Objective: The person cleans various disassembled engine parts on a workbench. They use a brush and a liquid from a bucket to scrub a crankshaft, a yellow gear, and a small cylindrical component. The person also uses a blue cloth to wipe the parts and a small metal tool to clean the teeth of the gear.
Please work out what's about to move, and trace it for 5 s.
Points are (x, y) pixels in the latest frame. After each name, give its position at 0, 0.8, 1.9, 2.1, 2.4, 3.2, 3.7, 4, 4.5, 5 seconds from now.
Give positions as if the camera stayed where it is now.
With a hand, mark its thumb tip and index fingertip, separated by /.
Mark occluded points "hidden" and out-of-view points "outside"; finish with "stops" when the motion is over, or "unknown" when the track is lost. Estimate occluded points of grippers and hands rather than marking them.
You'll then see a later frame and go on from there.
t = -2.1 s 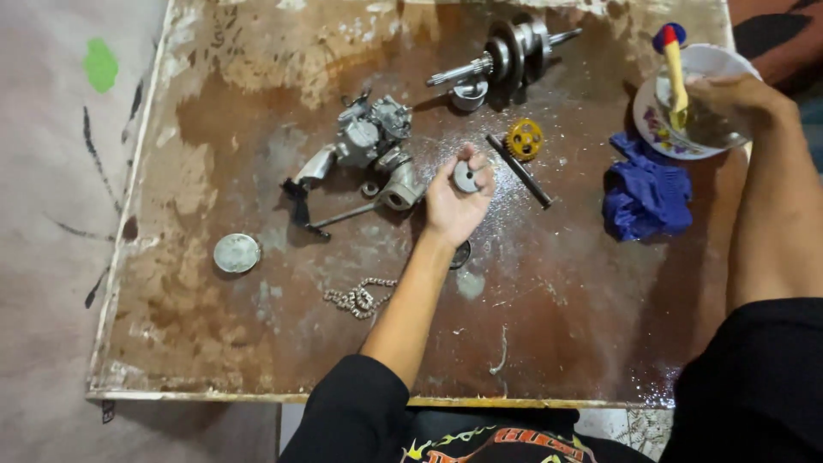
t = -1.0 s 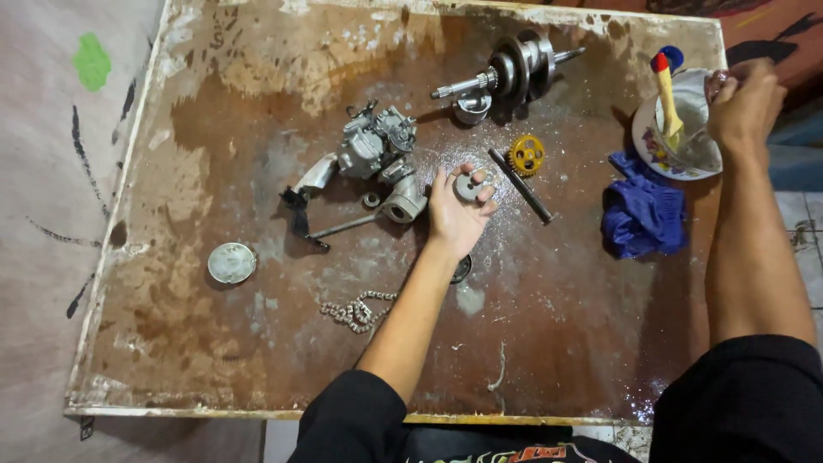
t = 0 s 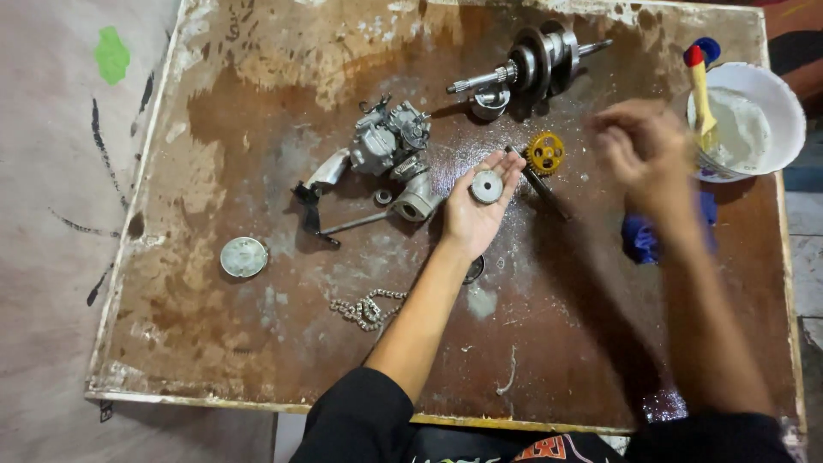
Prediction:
small grey metal gear: (486, 186) (492, 174) (478, 209) (474, 204) (472, 204) (474, 204) (482, 198) (488, 195) (477, 199) (475, 198)
yellow paintbrush with red tip: (702, 99) (702, 99) (767, 110) (791, 114) (669, 144) (542, 184) (547, 171) (559, 166) (523, 147) (517, 204)
small metal pick with reddish handle: hidden hidden hidden hidden (702, 108) (553, 154) (541, 141) (540, 139) (503, 133) (502, 156)
left hand: (475, 165)/(502, 151) (463, 154)/(508, 140) (461, 155)/(490, 181) (461, 155)/(489, 165) (466, 165)/(486, 158) (462, 166)/(509, 141) (467, 160)/(523, 137) (472, 157)/(519, 131) (456, 154)/(499, 138) (442, 143)/(516, 132)
right hand: (613, 130)/(614, 116) (493, 199)/(488, 171) (787, 97)/(775, 101) (788, 104)/(788, 96) (660, 138)/(653, 132) (518, 193)/(526, 179) (521, 188)/(522, 178) (523, 186)/(518, 177) (495, 190)/(499, 172) (487, 221)/(498, 209)

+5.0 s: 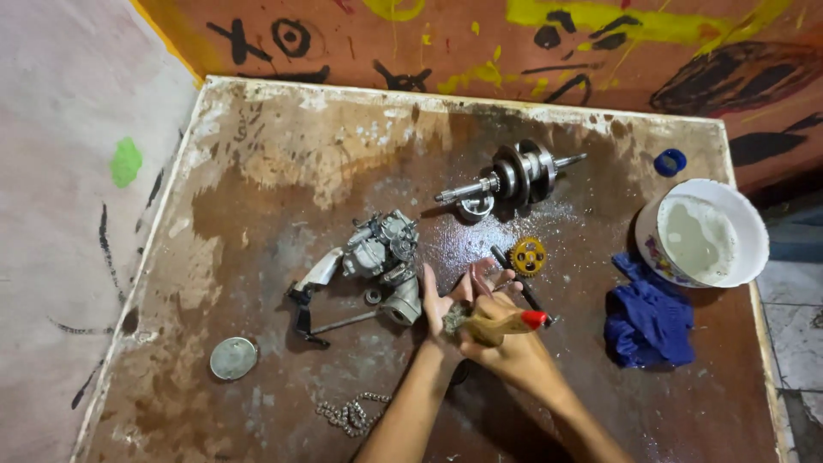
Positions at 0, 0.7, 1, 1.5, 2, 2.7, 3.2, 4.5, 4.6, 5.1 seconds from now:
small grey metal gear: (455, 320) (468, 316) (473, 315) (480, 312) (479, 330) (476, 318) (483, 315) (466, 309) (464, 305) (487, 324)
yellow paintbrush with red tip: (496, 325) (473, 348) (460, 353) (538, 320) (540, 360) (580, 334) (605, 340) stops
small metal pick with reddish handle: (481, 279) (478, 287) (493, 285) (516, 286) (515, 312) (652, 288) (633, 272) (521, 300) (518, 302) (510, 305)
left hand: (425, 262)/(493, 259) (425, 268)/(499, 262) (457, 279)/(508, 278) (468, 287)/(491, 295) (462, 295)/(482, 319) (475, 294)/(479, 299) (502, 308)/(501, 301) (486, 298)/(488, 304) (487, 294)/(484, 298) (487, 291)/(497, 285)
right hand: (467, 344)/(478, 331) (482, 340)/(473, 315) (490, 329)/(482, 313) (503, 319)/(512, 337) (505, 339)/(522, 357) (615, 315)/(622, 318) (612, 291)/(641, 257) (503, 294)/(508, 289) (506, 297)/(508, 290) (499, 309)/(499, 298)

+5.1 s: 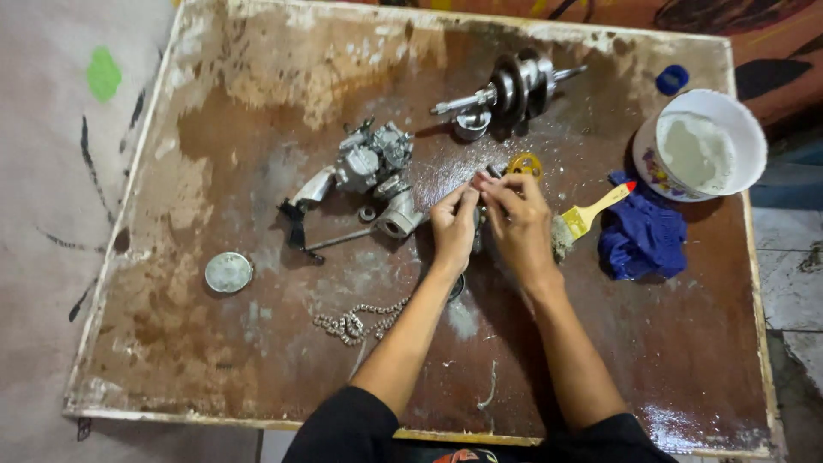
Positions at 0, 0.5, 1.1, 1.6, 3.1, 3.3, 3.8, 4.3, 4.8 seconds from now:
small grey metal gear: (475, 221) (475, 214) (471, 199) (478, 198) (480, 225) (472, 221) (481, 217) (478, 222) (479, 208)
small metal pick with reddish handle: (496, 189) (493, 186) (513, 193) (511, 203) (519, 240) (509, 229) (494, 202) (497, 216) (513, 196)
left hand: (475, 188)/(485, 183) (470, 179)/(483, 166) (484, 189)/(486, 178) (499, 186)/(500, 180) (497, 205)/(494, 204) (464, 183)/(486, 192) (466, 180)/(484, 195) (465, 183)/(482, 196) (470, 186)/(473, 184)
right hand: (486, 194)/(485, 182) (490, 192)/(486, 180) (495, 192)/(500, 181) (505, 193)/(509, 187) (507, 217)/(502, 215) (503, 209)/(498, 207) (487, 214)/(483, 196) (488, 223)/(477, 209) (510, 203)/(505, 198)

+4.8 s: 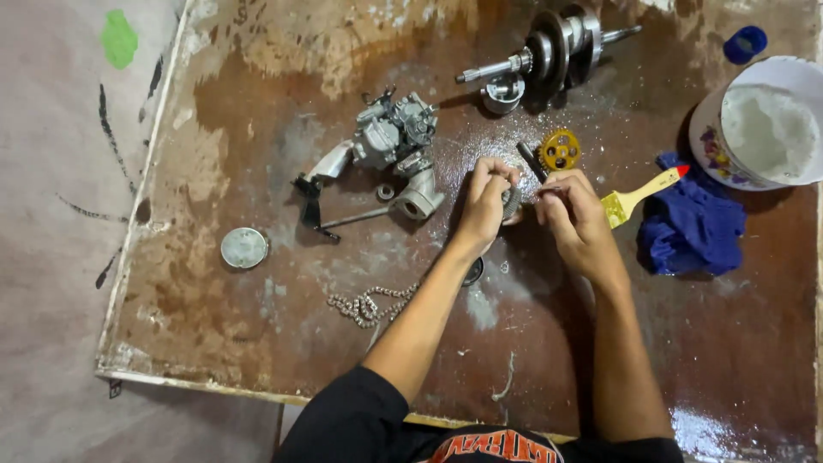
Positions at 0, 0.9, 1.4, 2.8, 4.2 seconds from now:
small metal pick with reddish handle: (550, 192) (529, 205) (537, 210) (549, 205) (542, 210)
left hand: (502, 177)/(506, 175) (489, 179)/(502, 192) (505, 177)/(517, 190) (507, 171)/(519, 188) (510, 178)/(501, 206)
right hand: (547, 199)/(541, 194) (521, 204)/(519, 200) (535, 212)/(532, 206) (556, 199)/(548, 202) (535, 209)/(541, 205)

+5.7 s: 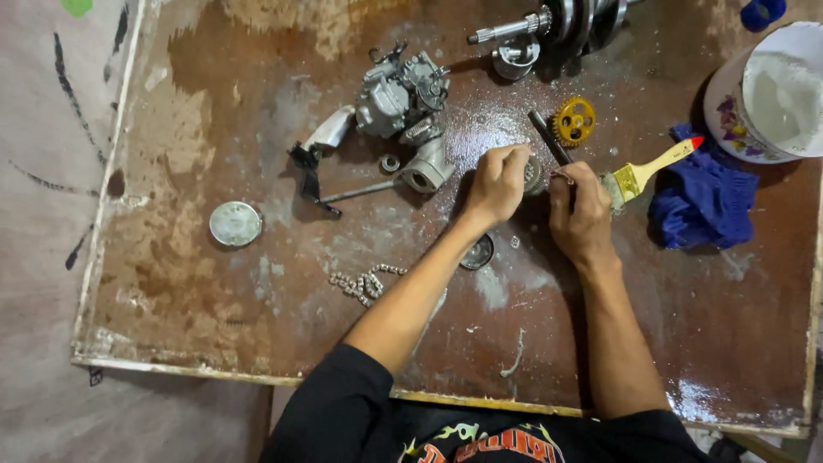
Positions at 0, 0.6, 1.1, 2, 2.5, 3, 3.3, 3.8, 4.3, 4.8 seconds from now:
small grey metal gear: (532, 175) (530, 175) (531, 168) (529, 177) (532, 162) (531, 161) (521, 142) (512, 162) stops
small metal pick with reddish handle: (564, 181) (553, 183) (569, 170) (553, 174) (575, 149) (561, 150) (562, 154) (566, 167) (569, 142) (570, 149)
left hand: (523, 149)/(516, 178) (522, 149)/(514, 178) (527, 144)/(517, 173) (526, 149)/(517, 177) (521, 137)/(528, 160) (524, 138)/(543, 147) (500, 117)/(540, 146) (494, 132)/(522, 174) (511, 138)/(525, 161) (556, 159)/(555, 162)
right hand: (555, 178)/(559, 175) (551, 187)/(555, 172) (555, 173)/(562, 158) (548, 171)/(556, 163) (572, 154)/(568, 144) (563, 155)/(561, 139) (568, 157)/(575, 144) (564, 174)/(572, 163) (574, 160)/(579, 141) (575, 157)/(587, 146)

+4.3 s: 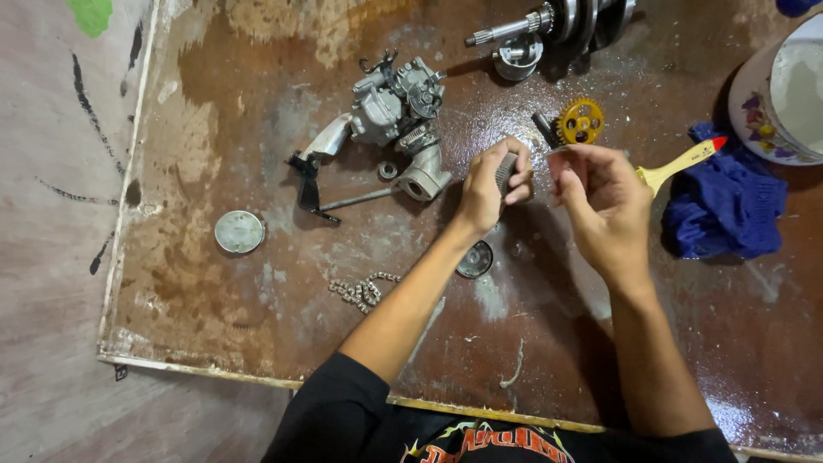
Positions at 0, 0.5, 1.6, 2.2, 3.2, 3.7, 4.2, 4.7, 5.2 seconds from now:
small grey metal gear: (505, 172) (507, 173) (503, 168) (505, 176) (519, 185) (516, 178) (516, 179) (519, 190) (513, 174)
small metal pick with reddish handle: (558, 154) (559, 161) (559, 160) (522, 179) (533, 189) (527, 184) (526, 187) (528, 189) (554, 171)
left hand: (501, 149)/(517, 172) (547, 171)/(548, 174) (530, 155)/(542, 151) (498, 140)/(518, 165) (520, 163)/(526, 172) (518, 160)/(528, 173) (518, 159)/(526, 175) (521, 165)/(526, 179) (539, 165)/(540, 172)
right hand: (563, 173)/(568, 153) (565, 170)/(577, 158) (566, 171)/(565, 162) (525, 191)/(522, 177) (529, 196)/(529, 182) (525, 203)/(523, 186) (527, 196)/(525, 182) (528, 197)/(527, 185) (555, 176)/(556, 168)

